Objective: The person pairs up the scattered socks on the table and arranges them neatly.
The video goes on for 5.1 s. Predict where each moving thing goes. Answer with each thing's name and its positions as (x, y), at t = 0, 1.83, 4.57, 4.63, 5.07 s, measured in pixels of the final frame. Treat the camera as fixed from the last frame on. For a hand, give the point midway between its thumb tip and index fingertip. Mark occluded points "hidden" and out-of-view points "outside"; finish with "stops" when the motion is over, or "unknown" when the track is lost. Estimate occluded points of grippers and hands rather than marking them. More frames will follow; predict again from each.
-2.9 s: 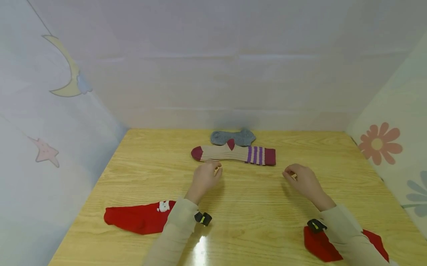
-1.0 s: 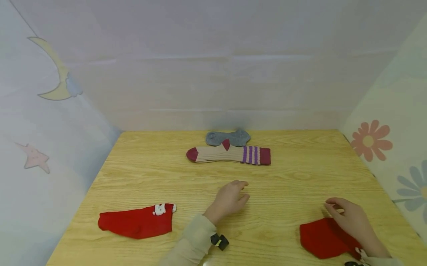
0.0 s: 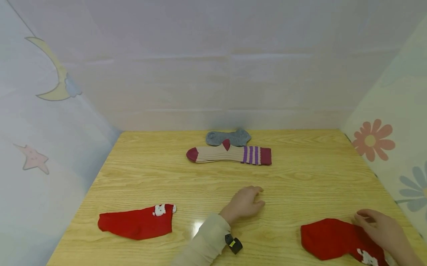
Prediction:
red sock with white bear: (344, 239) (344, 239) (340, 237) (339, 238) (335, 235)
left hand: (269, 197) (297, 221) (299, 227) (298, 226) (293, 221)

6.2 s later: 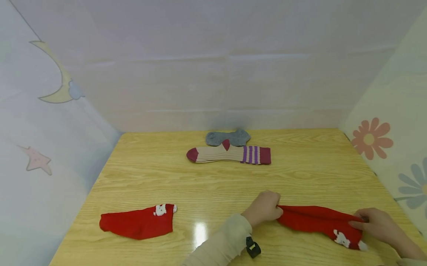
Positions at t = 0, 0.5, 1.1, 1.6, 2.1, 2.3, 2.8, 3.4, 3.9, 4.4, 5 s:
red sock with white bear: (320, 221) (314, 217) (308, 211) (301, 207) (295, 201) (292, 199) (284, 196) (275, 192) (268, 189) (261, 186) (253, 181)
left hand: (281, 211) (274, 205) (268, 200) (262, 197) (256, 193) (254, 191) (247, 188) (239, 186) (233, 185) (228, 183) (221, 179)
right hand: (358, 225) (353, 223) (347, 218) (341, 213) (333, 206) (329, 203) (320, 198) (310, 193) (302, 189) (294, 183) (285, 178)

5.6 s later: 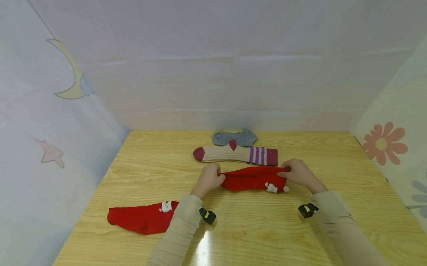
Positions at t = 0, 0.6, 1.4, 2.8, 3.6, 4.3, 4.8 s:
red sock with white bear: (254, 178) (249, 175) (240, 172) (234, 173) stops
left hand: (225, 177) (222, 174) (213, 170) (209, 170) (210, 175) (209, 177) (205, 179)
right hand: (285, 175) (278, 172) (269, 169) (263, 170) (262, 177) (257, 179) (250, 183)

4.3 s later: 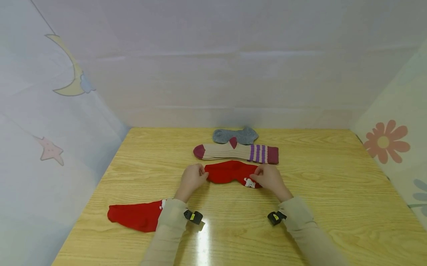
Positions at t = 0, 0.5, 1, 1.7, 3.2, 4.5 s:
left hand: (210, 176) (205, 177) (197, 180) (191, 184) (163, 190) (139, 194)
right hand: (258, 177) (250, 181) (242, 186) (232, 193) (202, 203) (190, 206)

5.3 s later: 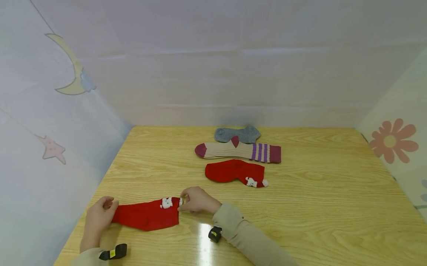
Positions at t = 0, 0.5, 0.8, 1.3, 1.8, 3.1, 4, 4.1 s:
red sock with white bear: (147, 215) (147, 214) (148, 214) (147, 215) (147, 213) (158, 196) (168, 185) (170, 184)
left hand: (118, 202) (119, 207) (120, 210) (122, 210) (122, 207) (136, 185) (146, 173) (148, 173)
right hand: (183, 206) (181, 205) (183, 206) (184, 206) (183, 204) (192, 188) (202, 174) (203, 173)

